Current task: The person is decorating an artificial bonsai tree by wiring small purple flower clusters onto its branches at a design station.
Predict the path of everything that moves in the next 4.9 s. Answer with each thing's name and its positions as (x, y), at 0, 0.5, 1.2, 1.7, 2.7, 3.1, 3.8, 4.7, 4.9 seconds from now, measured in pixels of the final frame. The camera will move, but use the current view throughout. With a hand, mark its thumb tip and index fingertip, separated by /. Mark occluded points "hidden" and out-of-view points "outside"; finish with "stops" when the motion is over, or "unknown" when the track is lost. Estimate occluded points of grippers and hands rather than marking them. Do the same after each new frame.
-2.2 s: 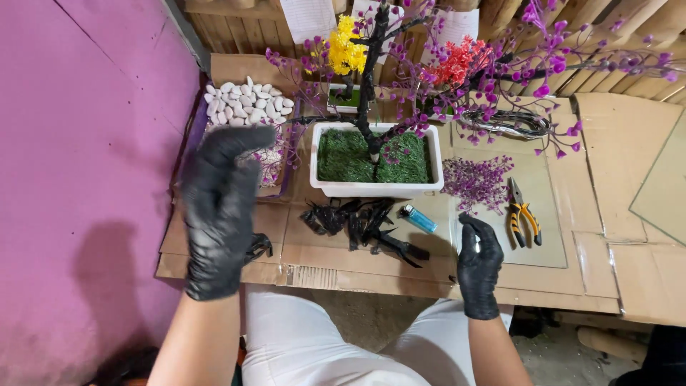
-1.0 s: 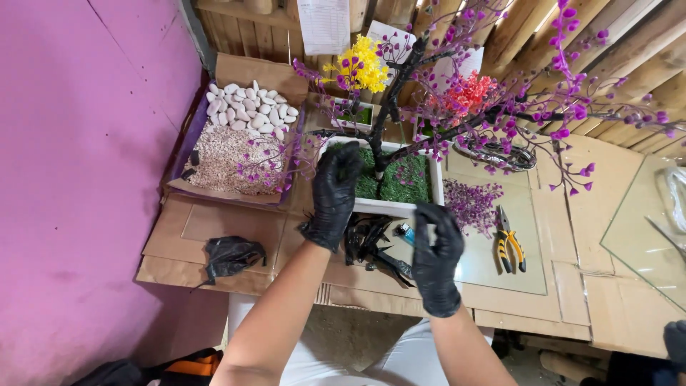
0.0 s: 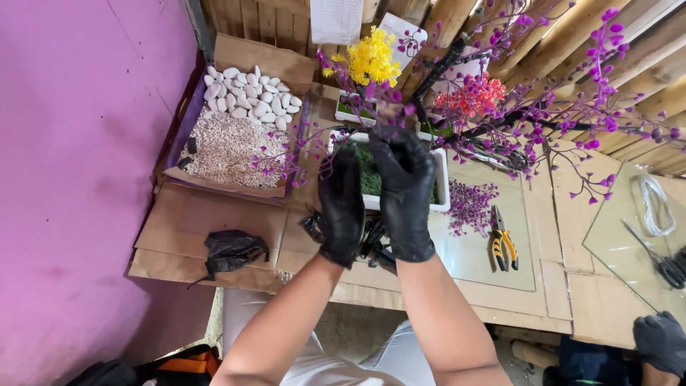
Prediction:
purple flower sprig: (370, 99) (356, 185) (365, 78) hidden hidden hidden hidden hidden hidden
left hand: (357, 165)/(348, 148) (385, 186)/(377, 174) (385, 97)/(360, 34) (391, 93)/(387, 86) (380, 86)/(386, 85) (399, 86)/(353, 37) (387, 72)/(377, 62) (375, 75)/(369, 67) (379, 84)/(372, 67)
right hand: (366, 134)/(375, 130) (381, 181)/(388, 176) (375, 133)/(383, 124) (390, 128)/(381, 125) (384, 128)/(393, 117) (379, 123)/(392, 101) (380, 122)/(381, 115) stops

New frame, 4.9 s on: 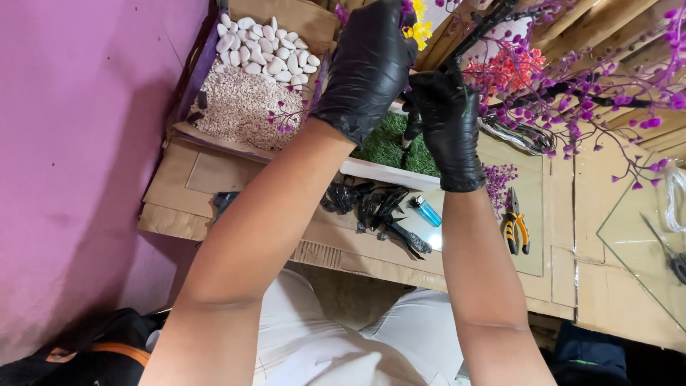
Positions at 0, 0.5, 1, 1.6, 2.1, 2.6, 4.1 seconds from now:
purple flower sprig: hidden (403, 21) (386, 26) (394, 33) (394, 32) (403, 35) (367, 33)
left hand: (415, 39)/(410, 18) (416, 46)/(412, 18) (345, 39)/(336, 22) (396, 66)/(380, 78) (405, 89)/(385, 83) (410, 100)/(392, 81) (408, 85)/(408, 58)
right hand: (409, 86)/(411, 79) (411, 90)/(406, 90) (414, 131)/(430, 107) (413, 114)/(411, 92) (408, 114)/(411, 94) (412, 174)/(411, 152) (434, 111)/(440, 93)

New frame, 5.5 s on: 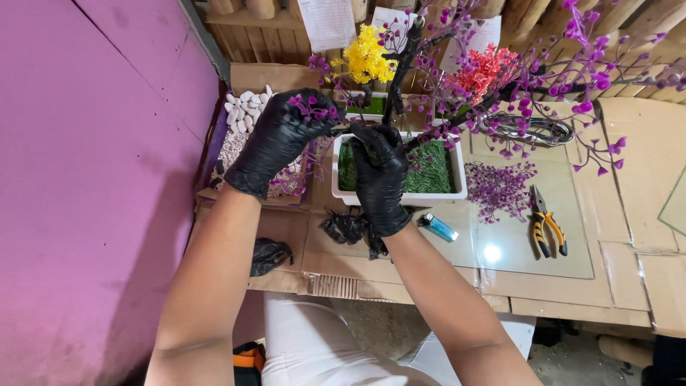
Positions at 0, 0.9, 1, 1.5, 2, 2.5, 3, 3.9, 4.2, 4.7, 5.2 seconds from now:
purple flower sprig: (315, 108) (322, 88) (326, 89) (333, 100) (345, 95) (314, 81) (301, 104) (290, 119) (285, 117) (297, 93) (297, 93)
left hand: (344, 121)/(338, 109) (347, 124)/(344, 121) (349, 125)/(346, 120) (356, 123)/(353, 111) (360, 113)/(359, 102) (308, 100)/(307, 89) (296, 105)/(292, 103) (272, 117)/(275, 108) (255, 124)/(256, 106) (327, 231)/(328, 215) (369, 160)/(371, 155)
right hand: (351, 139)/(351, 127) (350, 131)/(353, 126) (348, 132)/(352, 123) (348, 130)/(354, 121) (356, 133)/(355, 125) (369, 195)/(365, 187) (418, 278)/(411, 272) (444, 280)/(438, 269) (456, 276)/(449, 267) (502, 245)/(508, 233) (509, 212)/(517, 198)

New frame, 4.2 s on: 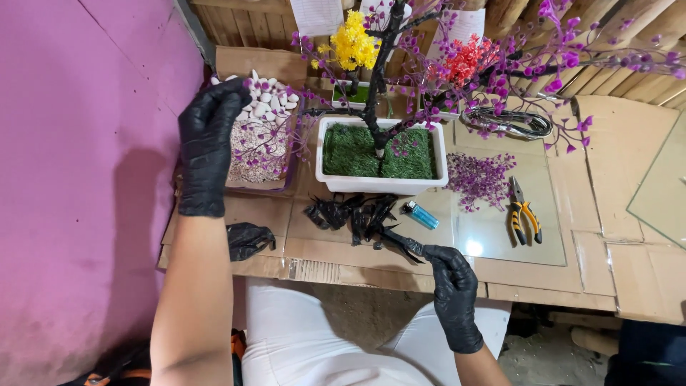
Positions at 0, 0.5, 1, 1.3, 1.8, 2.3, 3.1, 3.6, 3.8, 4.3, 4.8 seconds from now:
purple flower sprig: (270, 94) (282, 68) stops
purple flower sprig: hidden hidden hidden hidden (470, 174) (493, 183) (419, 226) (407, 229) (411, 221) (396, 164) (388, 187)
left hand: (238, 98)/(240, 80) (310, 210)/(312, 194) (354, 144)/(356, 139) (360, 147)/(358, 146) (406, 197)/(407, 190) (491, 198)/(479, 173) (405, 213)/(404, 202) (368, 201)/(364, 177) (369, 202)/(370, 184) (357, 147)/(351, 139) (357, 156)/(354, 147)
right hand: (436, 260)/(429, 251) (482, 232)/(488, 220) (490, 202)/(498, 188) (469, 181)/(475, 165) (463, 168)/(466, 162) (500, 181)/(503, 175) (409, 213)/(405, 196) (376, 197)/(383, 191) (373, 197)/(381, 190) (363, 148)/(374, 144) (355, 172)/(372, 158)

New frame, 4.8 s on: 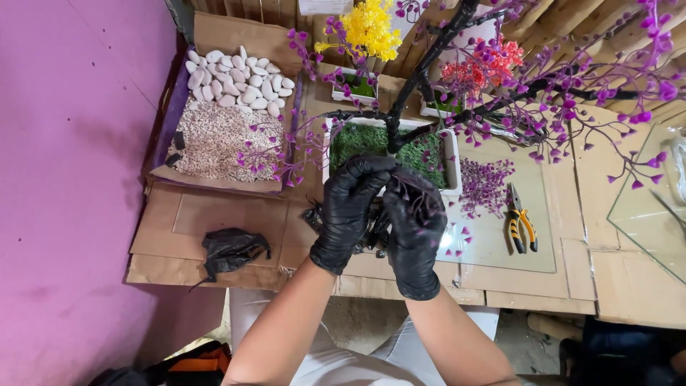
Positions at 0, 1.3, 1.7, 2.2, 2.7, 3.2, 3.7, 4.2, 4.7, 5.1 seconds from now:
purple flower sprig: (427, 209) (424, 139) (427, 139) (427, 138) (425, 128) (407, 148) (421, 141) (426, 138) stops
left hand: (391, 170)/(389, 161) (387, 124)/(383, 116) (388, 120)/(383, 115) (388, 121)/(384, 117) (388, 121)/(382, 116) (386, 122)/(381, 115) (387, 127)/(385, 119) (389, 135)/(386, 126) stops
right hand: (390, 189)/(406, 173) (395, 121)/(405, 118) (396, 120)/(403, 120) (385, 118)/(396, 115) (384, 115)/(395, 111) (379, 125)/(389, 113) (396, 155)/(406, 147) (506, 233)/(520, 217) (501, 211)/(504, 203) (507, 206)/(508, 203)

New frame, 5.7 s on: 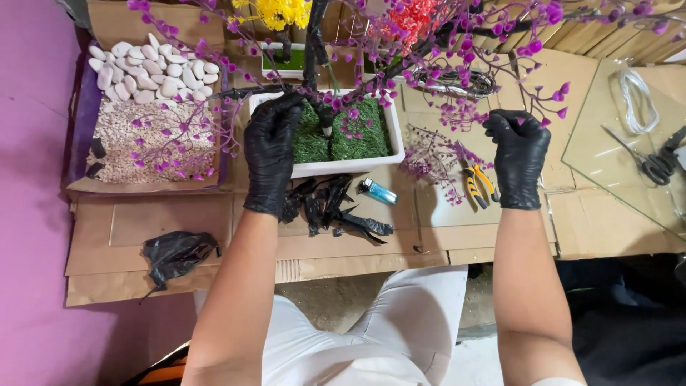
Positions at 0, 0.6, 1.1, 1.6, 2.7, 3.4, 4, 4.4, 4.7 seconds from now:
purple flower sprig: (472, 116) (486, 131) (356, 211) (301, 208) (255, 125) (257, 127) (260, 127) (263, 130) (264, 131)
left hand: (301, 110)/(293, 98) (299, 111)/(295, 101) (306, 174)/(305, 161) (322, 179)/(316, 167) (283, 96)/(284, 98) (292, 111)/(300, 103) (295, 106)/(295, 97) (305, 104)/(301, 95) (307, 105)/(298, 94)
right hand: (487, 118)/(492, 112) (489, 142)/(491, 134) (391, 196)/(391, 186) (322, 186)/(324, 180) (293, 101)/(314, 86) (290, 101)/(313, 88) (298, 105)/(318, 93) (297, 96)/(310, 92) (299, 100)/(310, 97)

